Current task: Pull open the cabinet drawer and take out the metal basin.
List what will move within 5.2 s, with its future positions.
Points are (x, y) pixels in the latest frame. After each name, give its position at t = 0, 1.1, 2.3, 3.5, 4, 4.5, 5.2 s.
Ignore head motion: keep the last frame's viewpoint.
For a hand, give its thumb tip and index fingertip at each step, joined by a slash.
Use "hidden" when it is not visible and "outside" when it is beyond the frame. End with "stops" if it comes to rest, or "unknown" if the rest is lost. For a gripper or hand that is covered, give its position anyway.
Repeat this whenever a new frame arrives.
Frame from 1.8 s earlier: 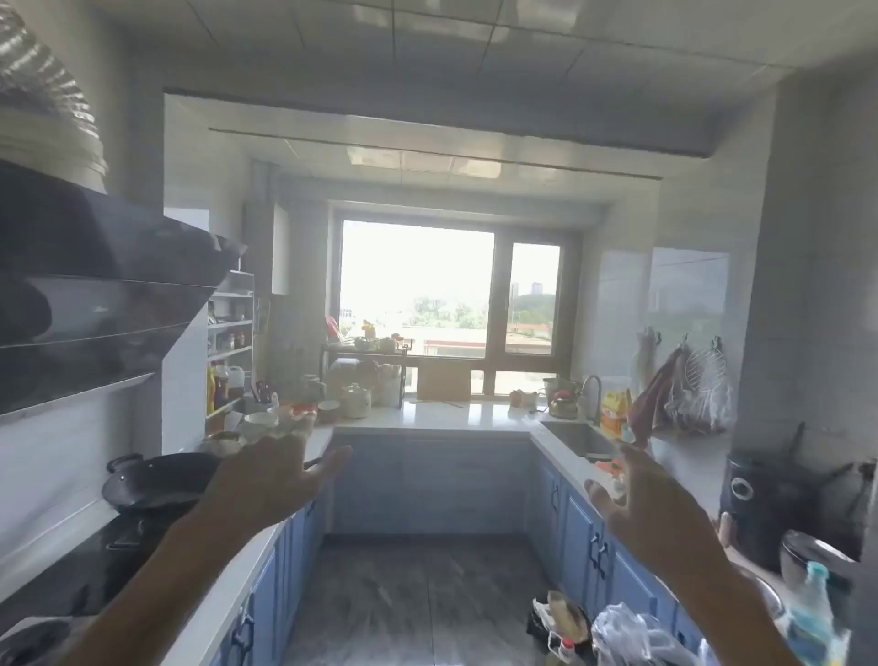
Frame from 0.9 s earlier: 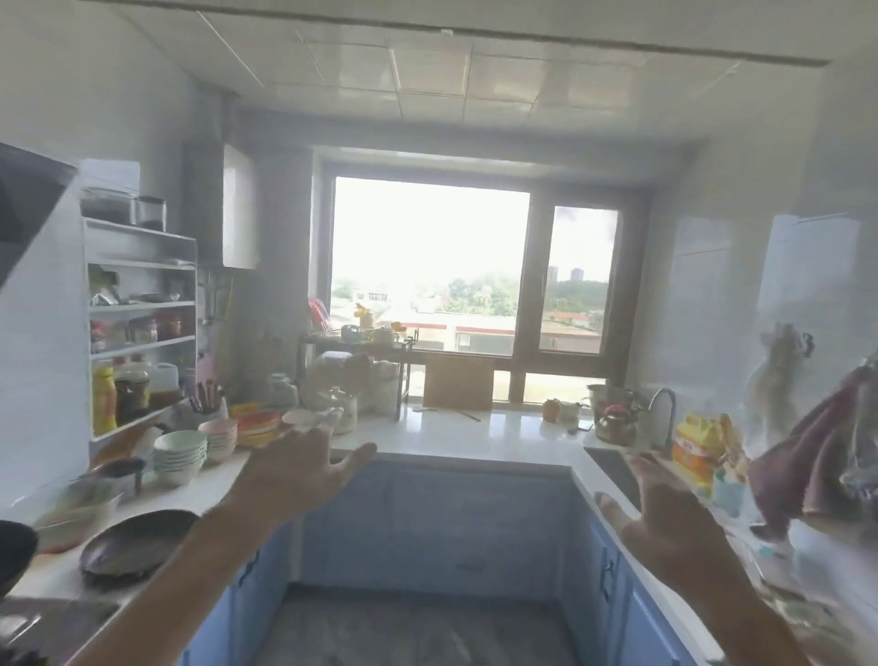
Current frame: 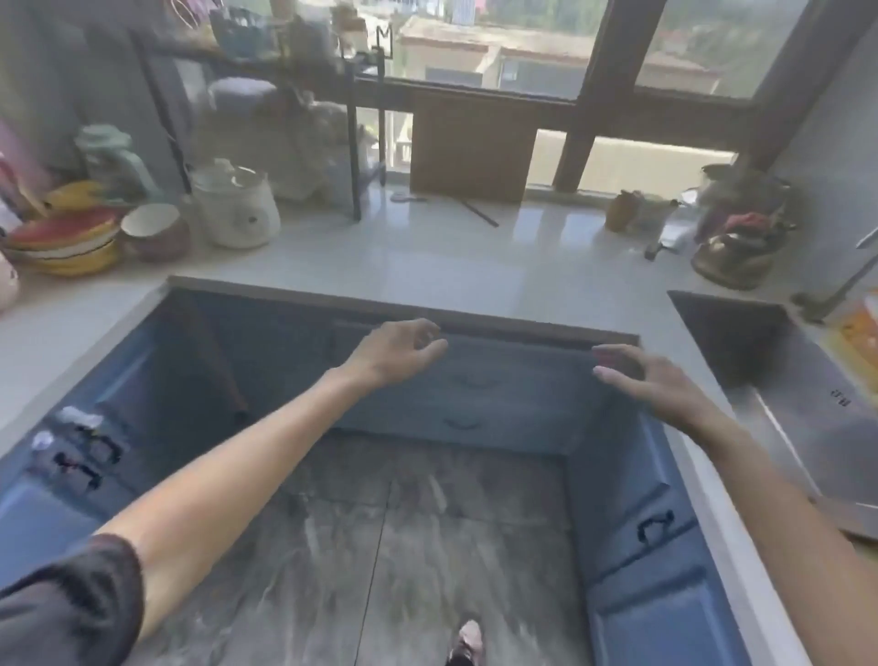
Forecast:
blue drawer with wire rack: (469, 378) (472, 386) (465, 464) (475, 450) stops
metal basin with two black handles: hidden (457, 386) (457, 386) (457, 386) (457, 407) (456, 403) (510, 295)
left hand: (448, 343)/(440, 335) (469, 409)/(469, 412) (464, 493)/(468, 495) (411, 417)/(413, 420) (422, 444)/(429, 442) (401, 402)/(406, 400) (446, 272)/(440, 271)
right hand: (594, 378)/(587, 358) (478, 409)/(475, 410) (476, 497)/(473, 497) (520, 371)/(514, 368) (486, 372)/(485, 371) (507, 387)/(502, 383) (586, 287)/(585, 279)

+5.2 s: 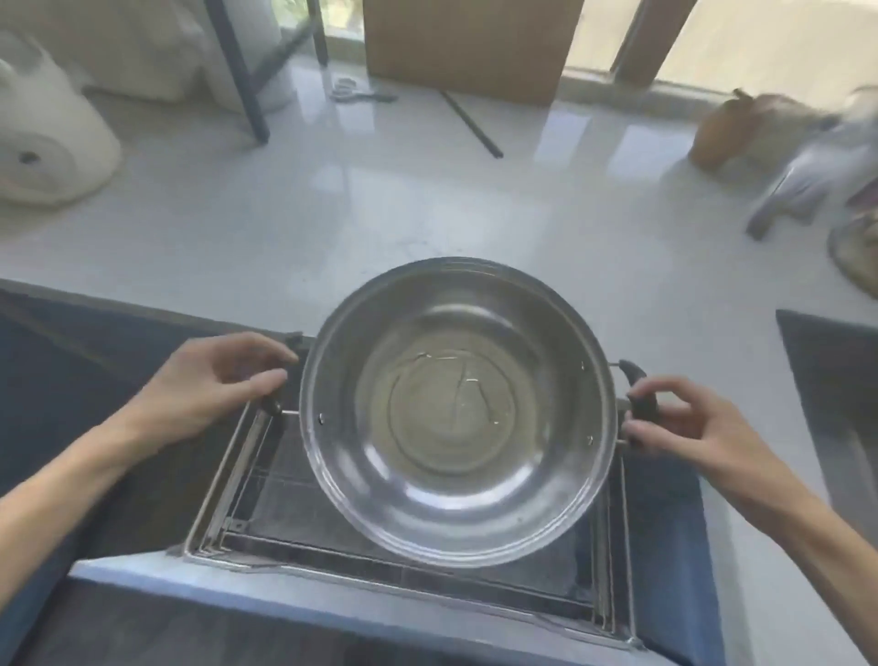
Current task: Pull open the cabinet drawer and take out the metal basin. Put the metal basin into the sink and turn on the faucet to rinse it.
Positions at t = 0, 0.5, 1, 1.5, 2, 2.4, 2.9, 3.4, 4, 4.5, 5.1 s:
blue drawer with wire rack: (405, 601) (405, 601) (405, 601) (405, 601) (394, 598) (406, 544) (425, 453) (437, 399) hidden hidden hidden
metal basin with two black handles: (457, 411) (487, 282) (503, 304) (503, 304) (503, 304) (503, 304) (503, 304) (503, 304) (503, 304) (487, 299) (742, 317)
left hand: (300, 379)/(298, 366) (387, 259)/(398, 250) (384, 283)/(381, 264) outside (368, 656)/(372, 631) (388, 587)/(391, 583) (409, 484)/(411, 480) (423, 412)/(424, 410) (366, 285)/(371, 294) (398, 255)/(404, 246) (700, 193)/(726, 180)
right hand: (627, 433)/(628, 408) (599, 316)/(600, 295) (630, 350)/(640, 332) outside (411, 662)/(415, 641) (419, 592)/(420, 592) (438, 483)/(437, 482) (449, 411)/(448, 412) (581, 383)/(577, 389) (618, 306)/(613, 293) outside

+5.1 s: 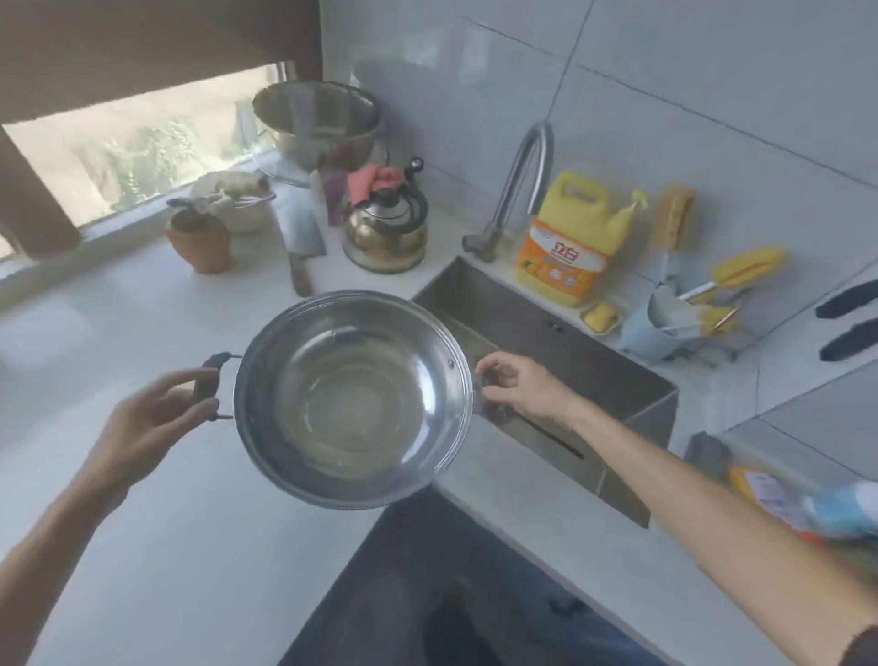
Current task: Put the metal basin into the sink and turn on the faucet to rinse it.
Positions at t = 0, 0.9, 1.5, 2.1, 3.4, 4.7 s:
metal basin with two black handles: (354, 400) (484, 396) (481, 403) (481, 404) (498, 377) (481, 382)
left hand: (216, 409)/(223, 383) (435, 351)/(438, 342) (471, 262)/(467, 247) (471, 247)/(468, 242) (431, 352)/(436, 348) (444, 318)/(451, 312)
right hand: (490, 396)/(482, 383) (547, 412)/(546, 398) (543, 418)/(541, 404) (543, 420)/(542, 408) (566, 375)/(563, 366) (544, 405)/(539, 390)

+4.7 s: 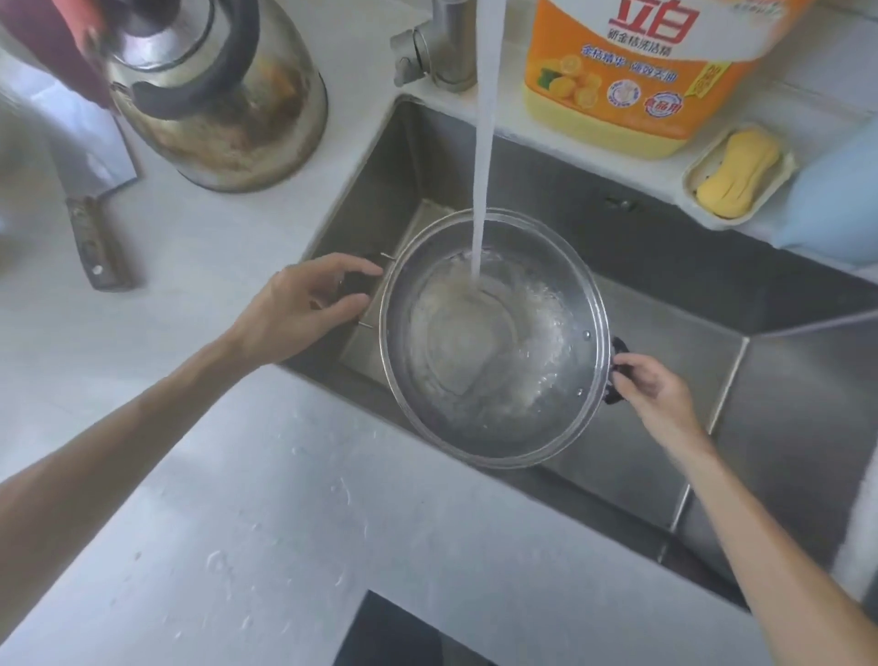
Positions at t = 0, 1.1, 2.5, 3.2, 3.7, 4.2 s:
metal basin with two black handles: (495, 338) (504, 344) (534, 331) (536, 250) (538, 284) (533, 285)
left hand: (371, 297)/(386, 276) (367, 282)/(390, 263) (391, 322)/(393, 294) (384, 277)/(378, 262) (381, 262)/(389, 246) (389, 240)/(394, 225)
right hand: (612, 378)/(602, 363) (623, 377)/(615, 362) (669, 326)/(671, 310) (673, 292)/(692, 266) (671, 334)/(689, 319) (656, 359)/(654, 327)

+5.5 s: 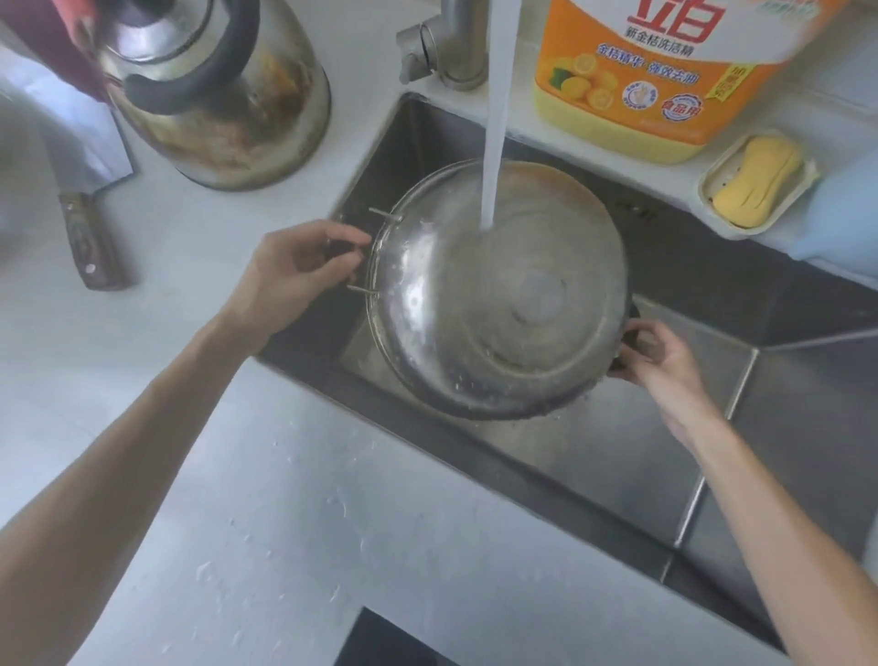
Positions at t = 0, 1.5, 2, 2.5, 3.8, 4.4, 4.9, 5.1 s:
metal basin with two black handles: (498, 288) (502, 303) (512, 282) (494, 303) (515, 310) (514, 333) (506, 346) (507, 351)
left hand: (357, 257)/(367, 242) (365, 247)/(372, 242) (376, 326)/(370, 317) (356, 263)/(379, 232) (340, 291)/(368, 255) (402, 333)/(408, 292) (399, 335)/(402, 317) (401, 267)/(409, 250)
right hand: (614, 342)/(616, 331) (602, 336)/(599, 333) (658, 281)/(664, 266) (603, 357)/(606, 356) (655, 347)/(657, 314) (637, 368)/(632, 345) (612, 385)/(611, 360) (610, 390)/(610, 370)

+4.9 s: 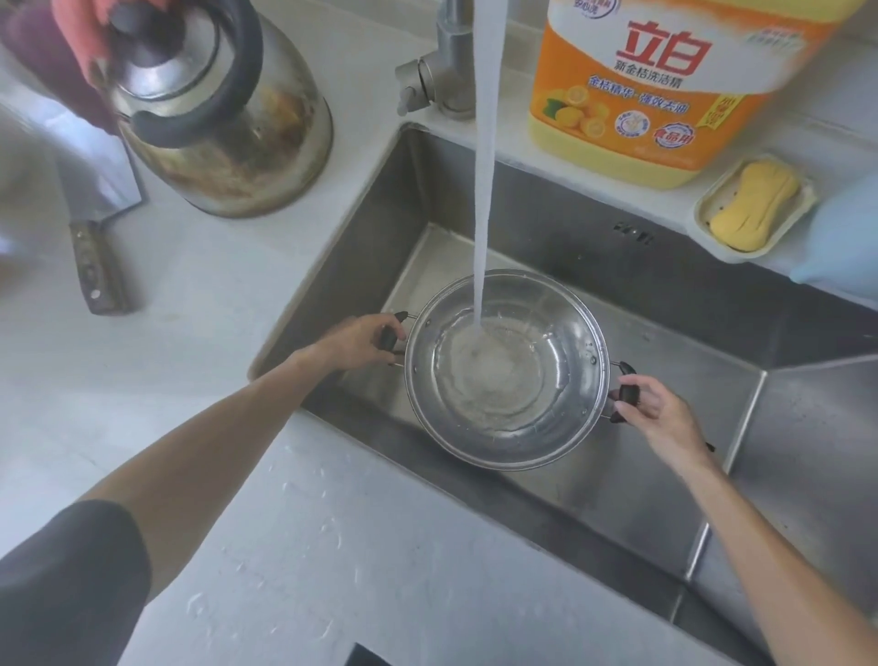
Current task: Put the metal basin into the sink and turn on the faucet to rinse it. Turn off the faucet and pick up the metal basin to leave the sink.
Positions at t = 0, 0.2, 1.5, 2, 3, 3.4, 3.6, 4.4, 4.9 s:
metal basin with two black handles: (506, 369) (507, 374) (510, 368) (545, 330) (694, 292) outside hidden hidden hidden
left hand: (398, 358)/(401, 340) (400, 292)/(408, 275) (391, 356)/(410, 337) (386, 332)/(411, 290) (389, 276)/(424, 252) (594, 266)/(628, 137) unknown
right hand: (615, 409)/(613, 384) (613, 414)/(612, 394) (619, 418)/(619, 391) (689, 408)/(692, 401) outside outside unknown

